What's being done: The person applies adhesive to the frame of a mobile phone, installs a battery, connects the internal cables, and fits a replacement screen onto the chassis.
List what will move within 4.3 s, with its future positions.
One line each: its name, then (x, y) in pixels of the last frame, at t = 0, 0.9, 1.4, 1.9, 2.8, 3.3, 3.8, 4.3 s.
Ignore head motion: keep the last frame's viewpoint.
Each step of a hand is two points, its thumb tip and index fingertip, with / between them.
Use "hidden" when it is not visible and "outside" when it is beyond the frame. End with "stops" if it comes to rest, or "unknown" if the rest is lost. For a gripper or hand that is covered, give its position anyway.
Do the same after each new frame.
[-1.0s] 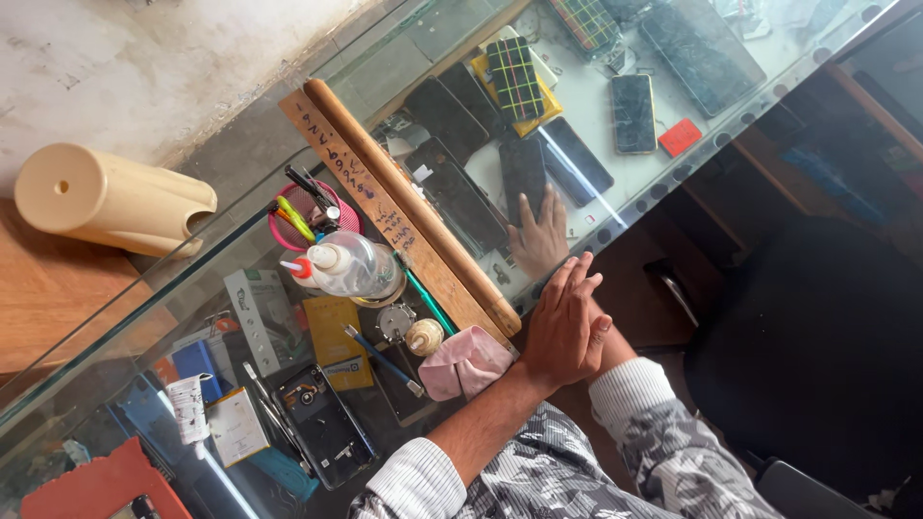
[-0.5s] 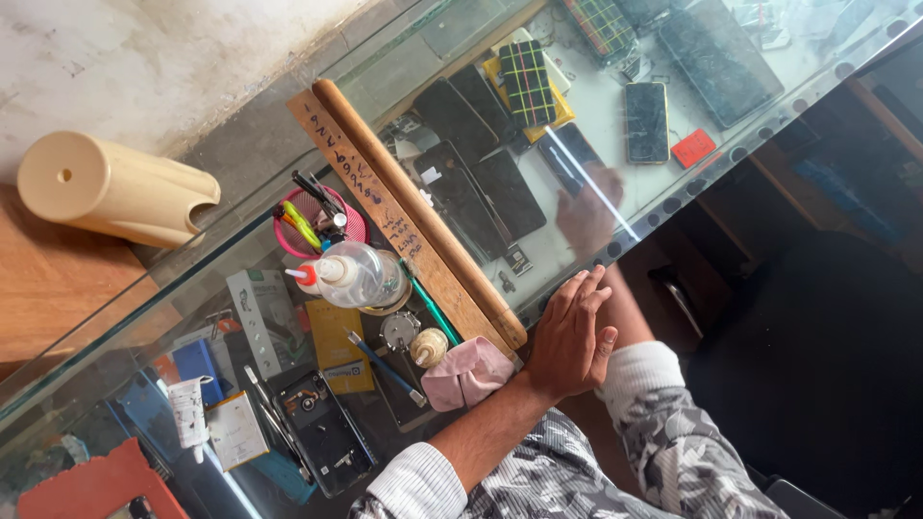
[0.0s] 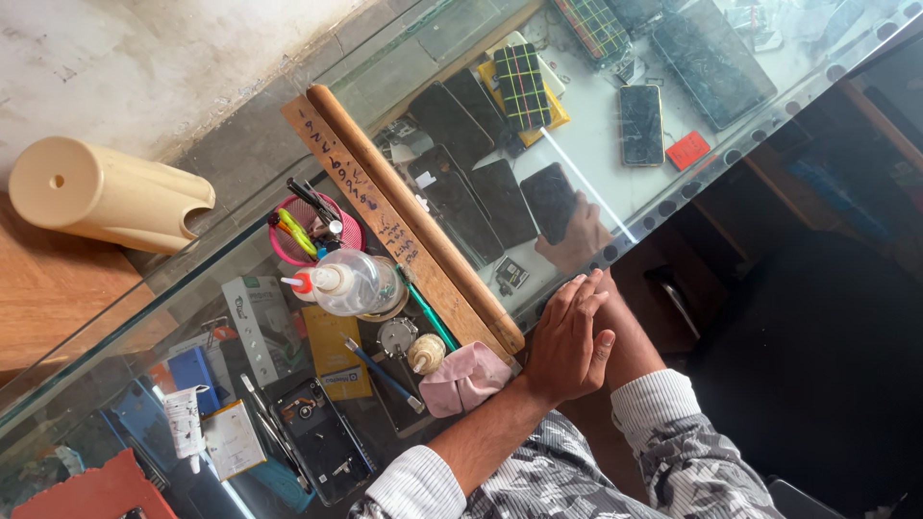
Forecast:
dark blue smartphone: (551, 202) (557, 193) (564, 178) stops
black phone screen panel: (456, 209) (456, 209) (443, 198) (451, 191) (499, 163) (450, 198) (443, 199) (441, 197)
left hand: (610, 328)/(601, 293) (571, 287)/(559, 257) (574, 284)/(560, 248) (582, 277)/(568, 241) (589, 275)/(576, 240) (592, 274)/(580, 240) (593, 273)/(580, 240) (599, 269)/(587, 233)
right hand: (542, 230)/(583, 190) (525, 258)/(558, 232) (456, 238)/(477, 199) (455, 226)/(479, 208) (503, 178)/(524, 171) (461, 207)/(474, 198) (456, 228)/(470, 197) (451, 228)/(459, 190)

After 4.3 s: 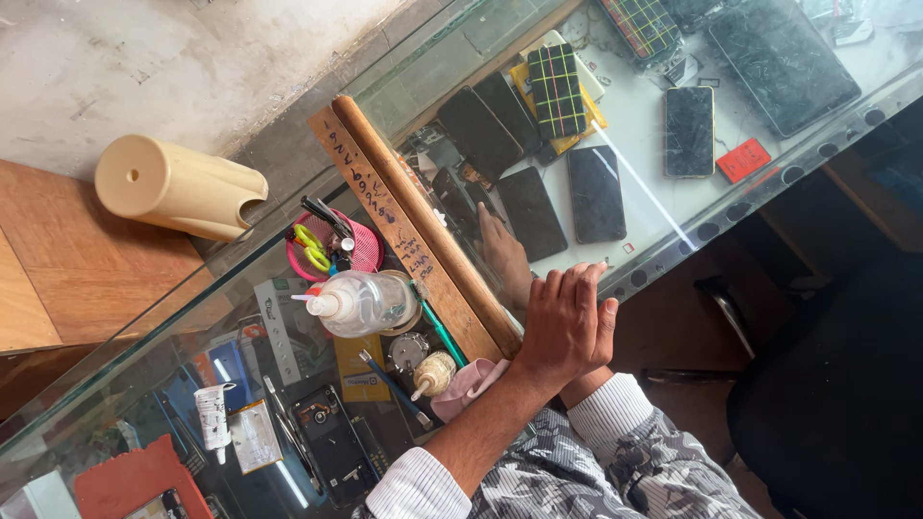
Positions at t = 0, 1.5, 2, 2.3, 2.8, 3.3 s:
left hand: (611, 302)/(601, 264) (573, 463)/(579, 456) (220, 494)/(218, 486) outside outside outside/(98, 510)
right hand: (473, 241)/(483, 203) (616, 341)/(587, 297) (623, 395)/(614, 379) (371, 456)/(378, 449) (237, 440)/(226, 418) (262, 419)/(286, 387)

